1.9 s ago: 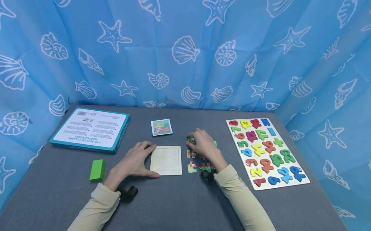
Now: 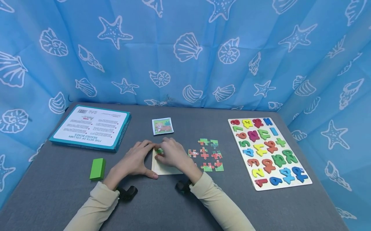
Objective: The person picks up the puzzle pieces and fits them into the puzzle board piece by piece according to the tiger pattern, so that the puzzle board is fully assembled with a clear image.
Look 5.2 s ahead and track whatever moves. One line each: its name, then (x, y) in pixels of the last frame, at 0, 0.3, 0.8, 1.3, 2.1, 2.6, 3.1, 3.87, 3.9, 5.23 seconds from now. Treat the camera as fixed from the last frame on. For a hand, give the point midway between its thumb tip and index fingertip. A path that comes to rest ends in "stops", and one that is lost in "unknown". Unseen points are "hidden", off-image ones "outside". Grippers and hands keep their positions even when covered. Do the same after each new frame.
green edge puzzle piece: (203, 142) (203, 142) (203, 142) (203, 142) (203, 142) (203, 140) (204, 140) (198, 140) (198, 140) (169, 149)
right hand: (159, 154) (161, 154) (162, 152) (162, 151) (197, 138) (202, 142) (203, 142) (197, 142) (196, 142) (168, 151)

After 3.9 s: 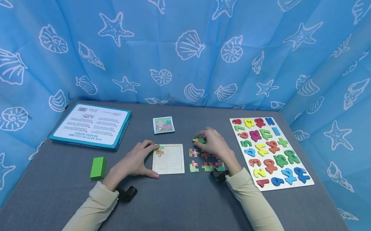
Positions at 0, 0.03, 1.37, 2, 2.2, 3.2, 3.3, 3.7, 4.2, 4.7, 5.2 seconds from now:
green edge puzzle piece: (199, 139) (199, 139) (170, 148) stops
right hand: (198, 142) (197, 142) (169, 150) (166, 151) (167, 151) (167, 152) (167, 152) (167, 152) (178, 144) (204, 139) (214, 141)

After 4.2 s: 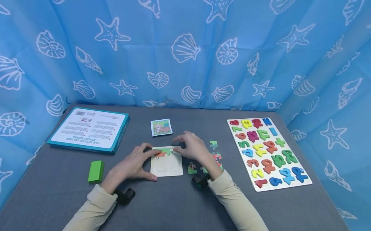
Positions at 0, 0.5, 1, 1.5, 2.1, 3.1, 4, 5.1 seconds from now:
green and teal corner puzzle piece: (213, 144) (213, 144) (214, 143) (214, 142) (214, 143) (202, 142) (186, 148) (174, 151)
right hand: (176, 146) (202, 141) (212, 143) (212, 143) (212, 144) (201, 144) (184, 151) (173, 153)

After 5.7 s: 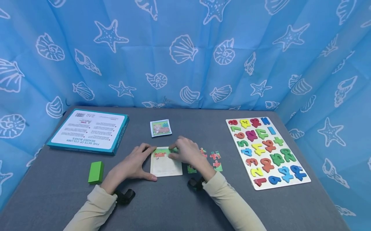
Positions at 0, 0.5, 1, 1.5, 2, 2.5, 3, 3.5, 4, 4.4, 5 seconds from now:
tiger face edge puzzle piece: (191, 154) (191, 154) (191, 154) (191, 154) (191, 153) (191, 153) (190, 153) (184, 152) (172, 152) (164, 156) (159, 160)
right hand: (172, 153) (177, 148) (190, 146) (189, 152) (189, 155) (189, 156) (187, 155) (182, 153) (170, 155) (162, 160) (158, 164)

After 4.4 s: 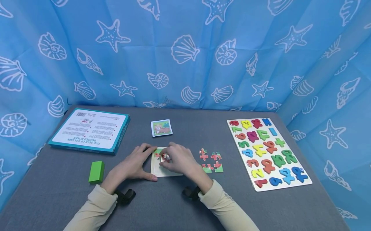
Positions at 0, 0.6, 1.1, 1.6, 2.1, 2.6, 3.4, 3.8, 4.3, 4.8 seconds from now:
tiger face edge puzzle piece: (165, 157) (160, 160) stops
right hand: (163, 161) (159, 164) (155, 162) (157, 162) (157, 164) (159, 162) (159, 161) (160, 161) (172, 155) (187, 154)

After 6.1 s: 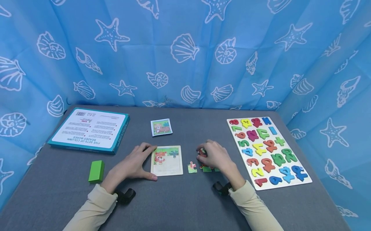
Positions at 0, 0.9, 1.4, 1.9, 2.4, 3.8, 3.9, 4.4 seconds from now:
orange cross-shaped puzzle piece: (202, 152) (180, 154) (168, 157) (166, 158) stops
right hand: (200, 154) (178, 158) (166, 161) (166, 160) (166, 161) (182, 155) (186, 155) (207, 154)

